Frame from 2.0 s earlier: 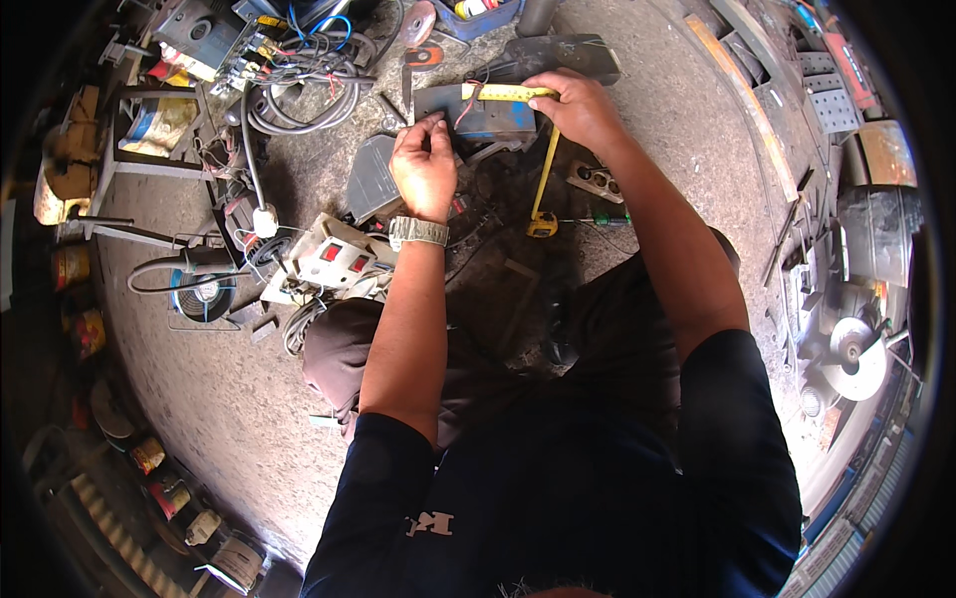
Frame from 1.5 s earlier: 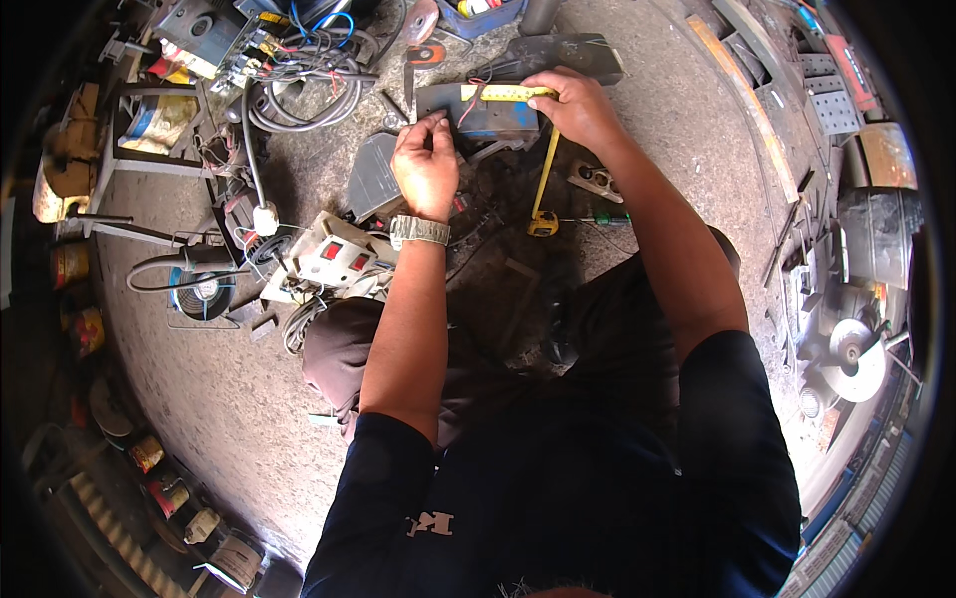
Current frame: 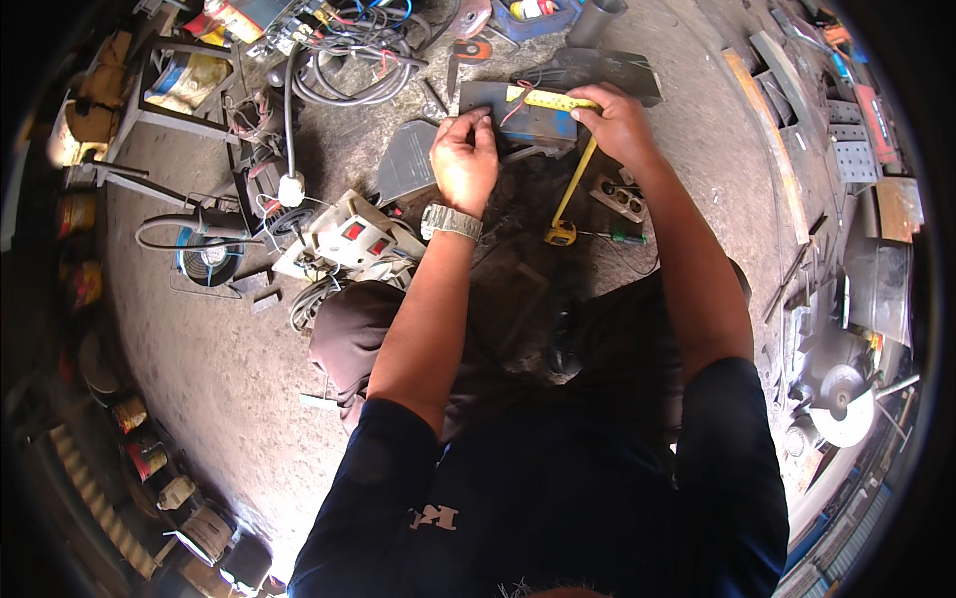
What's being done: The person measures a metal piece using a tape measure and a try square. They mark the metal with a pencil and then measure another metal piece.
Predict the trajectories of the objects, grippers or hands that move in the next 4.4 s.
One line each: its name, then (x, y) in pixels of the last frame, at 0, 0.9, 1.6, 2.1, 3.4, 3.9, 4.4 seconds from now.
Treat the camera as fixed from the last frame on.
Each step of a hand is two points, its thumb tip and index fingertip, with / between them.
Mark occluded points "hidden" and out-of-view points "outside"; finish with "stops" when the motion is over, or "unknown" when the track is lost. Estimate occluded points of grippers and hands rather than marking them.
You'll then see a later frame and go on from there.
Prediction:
yellow tape measure: (581, 166) (580, 168) (640, 141) (642, 132) stops
thin red pencil: (511, 114) (497, 113) (490, 117) (473, 115) (468, 115) (469, 114) (478, 117)
left hand: (484, 120)/(483, 113) (473, 122)/(474, 115) (467, 124)/(468, 121) (457, 130)/(459, 123) stops
right hand: (573, 110)/(570, 94) (566, 111)/(563, 96) (641, 98)/(637, 83) (651, 85)/(646, 73) (648, 77)/(643, 67) (649, 76)/(643, 64) (653, 78)/(650, 65)

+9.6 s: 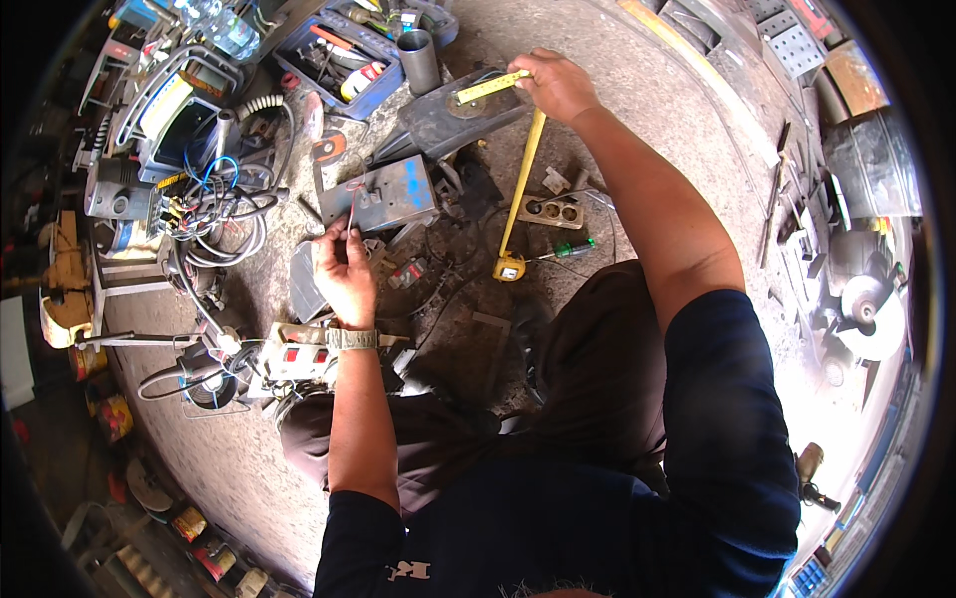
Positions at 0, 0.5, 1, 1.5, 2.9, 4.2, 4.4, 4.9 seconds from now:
yellow tape measure: (530, 148) (531, 148) (532, 148) (537, 148) (476, 230) (474, 240) stops
thin red pencil: (351, 212) (351, 212) (353, 212) (360, 211) (367, 204) stops
left hand: (351, 232)/(345, 224) (353, 234)/(347, 222) (351, 232)/(347, 223) (356, 230)/(351, 222) (373, 237)/(364, 215) stops
right hand: (523, 79)/(512, 71) (523, 79)/(513, 71) (524, 78)/(514, 69) (524, 79)/(517, 66) (444, 170)/(438, 158) stops

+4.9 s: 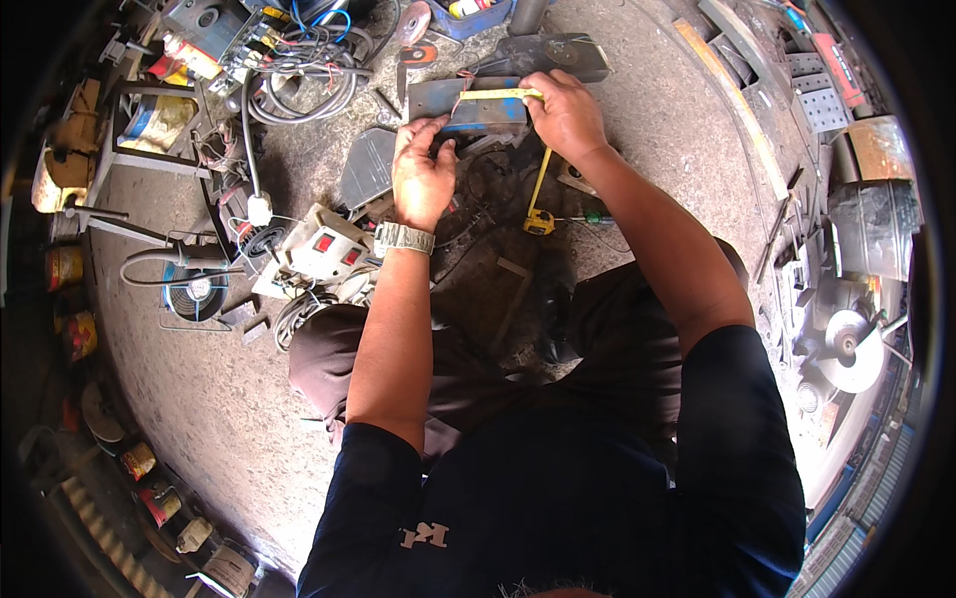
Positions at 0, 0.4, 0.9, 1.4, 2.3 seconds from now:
yellow tape measure: (542, 167) (543, 166) (545, 174) (491, 203) hidden
thin red pencil: (453, 108) (452, 108) (453, 111) (500, 179) hidden
left hand: (450, 144)/(446, 119) (449, 144)/(446, 119) (462, 139)/(455, 148) (509, 205)/(507, 193) (541, 284)/(531, 236)
right hand: (528, 96)/(526, 85) (529, 98)/(527, 87) (523, 123)/(524, 106) (512, 222)/(502, 192) (526, 281)/(522, 268)

